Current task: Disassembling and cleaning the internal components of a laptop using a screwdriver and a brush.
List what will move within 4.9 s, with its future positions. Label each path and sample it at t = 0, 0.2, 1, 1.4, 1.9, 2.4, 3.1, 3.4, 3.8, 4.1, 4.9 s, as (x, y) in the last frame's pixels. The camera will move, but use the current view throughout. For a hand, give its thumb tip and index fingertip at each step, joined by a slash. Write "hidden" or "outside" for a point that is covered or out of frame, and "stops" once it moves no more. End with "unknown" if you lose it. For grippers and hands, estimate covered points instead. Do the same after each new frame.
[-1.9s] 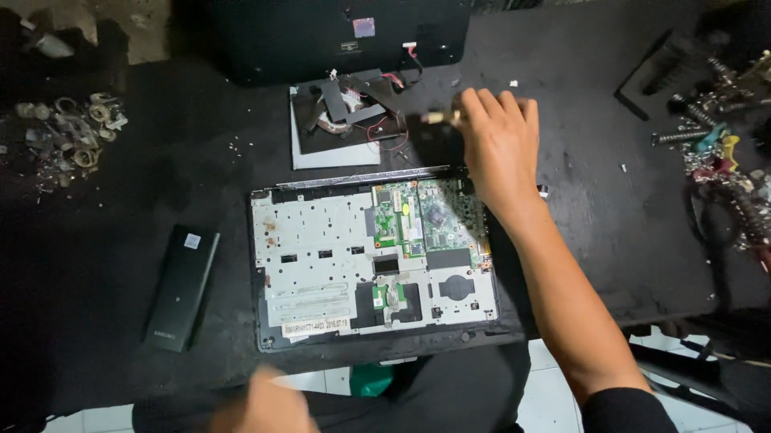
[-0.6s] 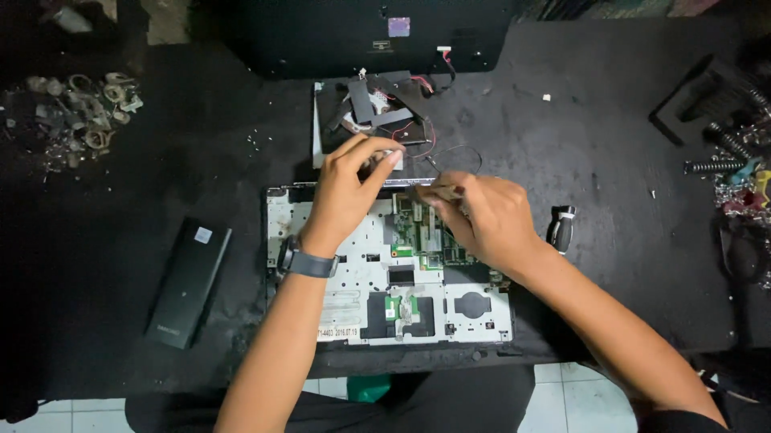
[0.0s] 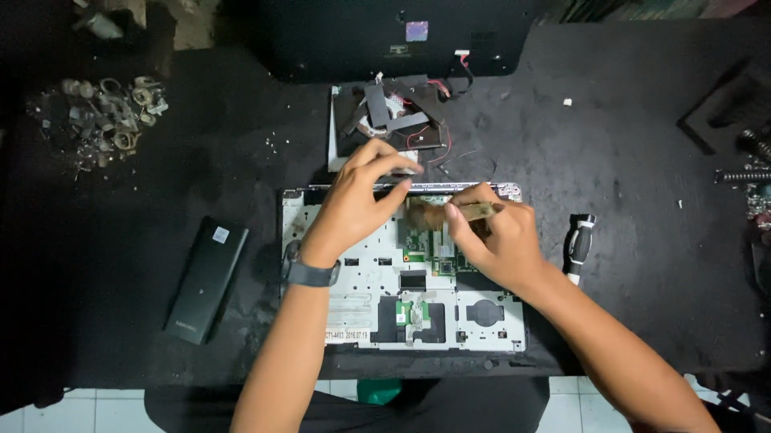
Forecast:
wooden-handled paintbrush: (455, 213) (465, 196) (468, 194) (467, 187) (468, 191) (463, 192) (454, 216) (449, 222) (443, 232) (460, 238) (487, 204)
left hand: (408, 185)/(418, 168) (404, 202)/(410, 182) (410, 202)/(403, 191) (404, 201)/(399, 192) (399, 198)/(396, 194) (401, 195)/(395, 190) (403, 197)/(396, 194) (404, 196)/(396, 194) (404, 196)/(396, 194) (406, 199)/(401, 194) (408, 200)/(403, 194)
right hand: (453, 204)/(458, 210) (471, 189)/(469, 196) (469, 182)/(469, 193) (475, 174)/(475, 190) (476, 171)/(474, 189) (466, 185)/(467, 196) (458, 212)/(459, 227) (447, 215)/(449, 229) (443, 222)/(446, 233) (456, 214)/(460, 231) (484, 186)/(483, 206)

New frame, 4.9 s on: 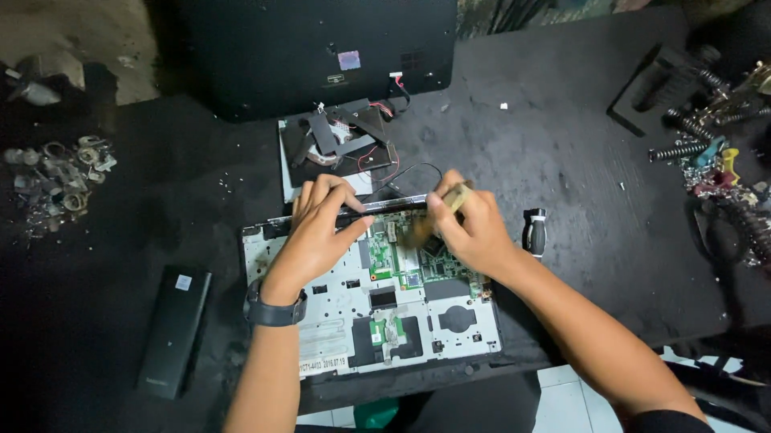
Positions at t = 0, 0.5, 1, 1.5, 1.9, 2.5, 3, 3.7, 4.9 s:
wooden-handled paintbrush: (437, 215) (429, 201) (436, 203) (427, 219) (445, 227) (441, 226) (473, 238) (513, 228) (532, 316)
left hand: (365, 221)/(359, 216) (364, 221)/(358, 217) (365, 222)/(357, 216) (366, 222)/(357, 218) (362, 230)/(356, 219) (361, 226)/(357, 219) (374, 233)/(357, 216) (376, 233)/(359, 218) (382, 233)/(362, 217)
right hand: (431, 198)/(435, 217) (428, 193)/(427, 214) (431, 191)/(434, 208) (416, 208)/(429, 221) (434, 215)/(442, 227) (432, 216)/(437, 224) (465, 220)/(475, 224) (509, 203)/(517, 214) (544, 315)/(536, 322)

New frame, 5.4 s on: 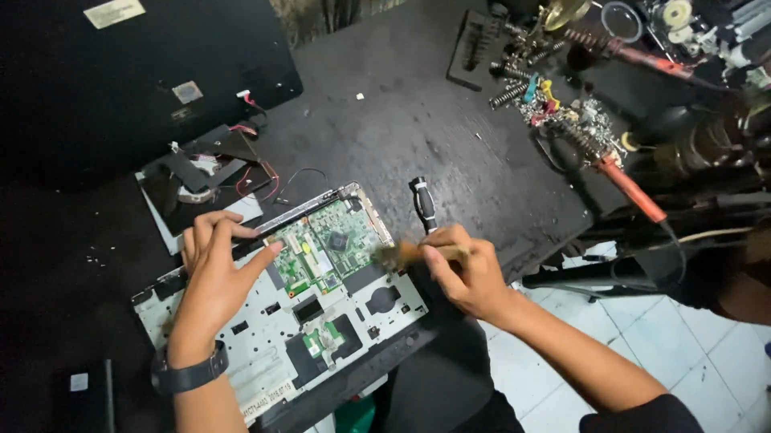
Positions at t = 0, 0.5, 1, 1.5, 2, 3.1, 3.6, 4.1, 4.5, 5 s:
wooden-handled paintbrush: (422, 254) (398, 179) (368, 226) (318, 251) (275, 240) (249, 230) (325, 175) (370, 164) (423, 212) (428, 289)
left hand: (278, 249)/(254, 245) (277, 254)/(250, 245) (260, 243)/(242, 246) (260, 244)/(246, 242) (257, 242)/(244, 243) (241, 243)/(235, 234) (262, 250)/(243, 236) stops
right hand: (420, 253)/(420, 245) (395, 177)/(400, 177) (366, 209)/(381, 212) (306, 256)/(318, 263) (263, 256)/(274, 249) (250, 241)/(240, 222) (316, 182)/(322, 174) (366, 150)/(382, 156) (422, 206)/(425, 210) (415, 290)/(420, 289)

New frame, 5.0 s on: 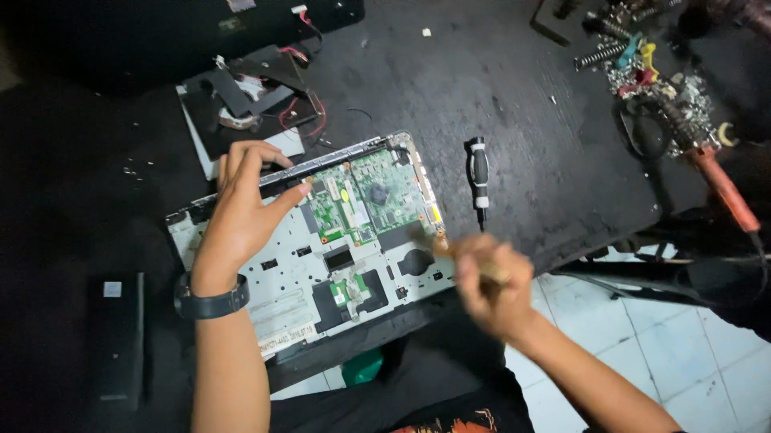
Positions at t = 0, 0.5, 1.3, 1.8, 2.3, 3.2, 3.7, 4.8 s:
wooden-handled paintbrush: (472, 260) (422, 183) (349, 186) (330, 201) (312, 226) (415, 140) (412, 144) (393, 168)
left hand: (306, 190)/(287, 170) (304, 192)/(285, 174) (294, 187)/(283, 174) (294, 186)/(283, 174) (290, 184)/(283, 173) stops
right hand: (459, 259)/(463, 258) (413, 195)/(419, 200) (330, 189)/(346, 195) (315, 196)/(325, 194) (296, 225)/(311, 222) (409, 138)/(414, 139) (410, 129)/(420, 150) (384, 160)/(391, 162)

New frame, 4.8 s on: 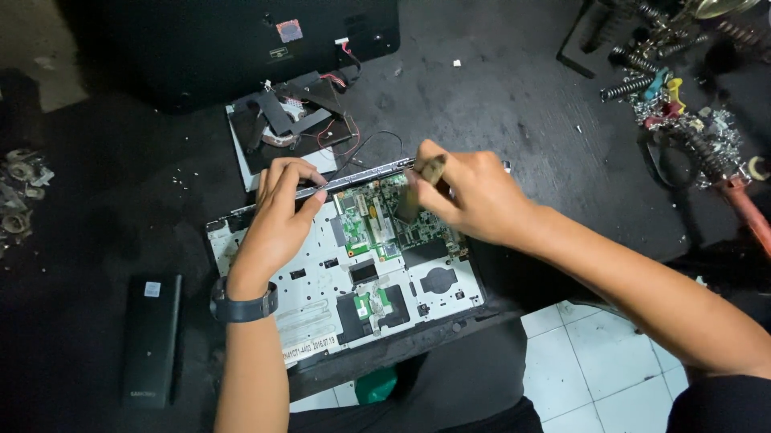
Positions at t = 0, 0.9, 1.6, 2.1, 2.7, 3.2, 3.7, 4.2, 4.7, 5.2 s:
wooden-handled paintbrush: (422, 186) (424, 91) (432, 102) stops
black and white screwdriver: (496, 206) (496, 206) (496, 206) (485, 120) (470, 104) (451, 129) (448, 120) (474, 114) (467, 122) (475, 117)
left hand: (320, 195)/(321, 187) (320, 195)/(321, 187) (319, 194)/(324, 189) (338, 207)/(330, 187) (342, 212)/(334, 188) (343, 217)/(332, 189) (342, 209)/(332, 189) stops
right hand: (415, 178)/(421, 180) (434, 71)/(436, 82) (482, 197)/(524, 181) (497, 117)/(525, 59) (458, 146)/(504, 99) (434, 163)/(469, 124) (441, 159)/(475, 127) (432, 159)/(471, 120) (436, 159)/(472, 124) (438, 155)/(484, 124)

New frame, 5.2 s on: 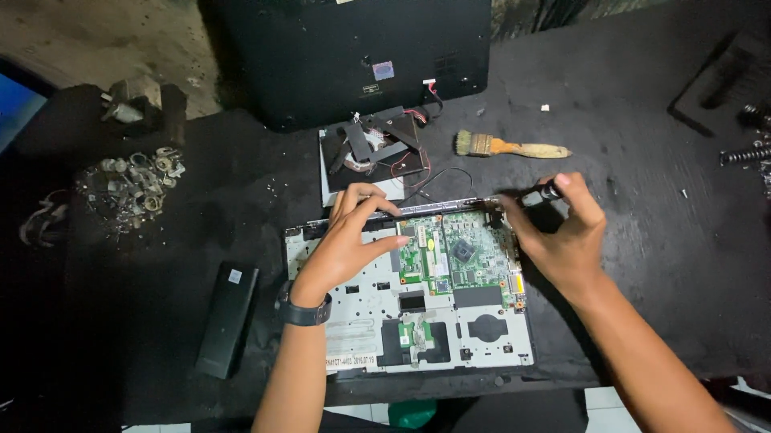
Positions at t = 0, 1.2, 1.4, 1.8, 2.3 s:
black and white screwdriver: (540, 195) (525, 201) (531, 200) stops
right hand: (508, 204)/(561, 184) (505, 203)/(550, 175) (512, 202)/(558, 171) (507, 207)/(543, 181) (508, 204)/(546, 169)

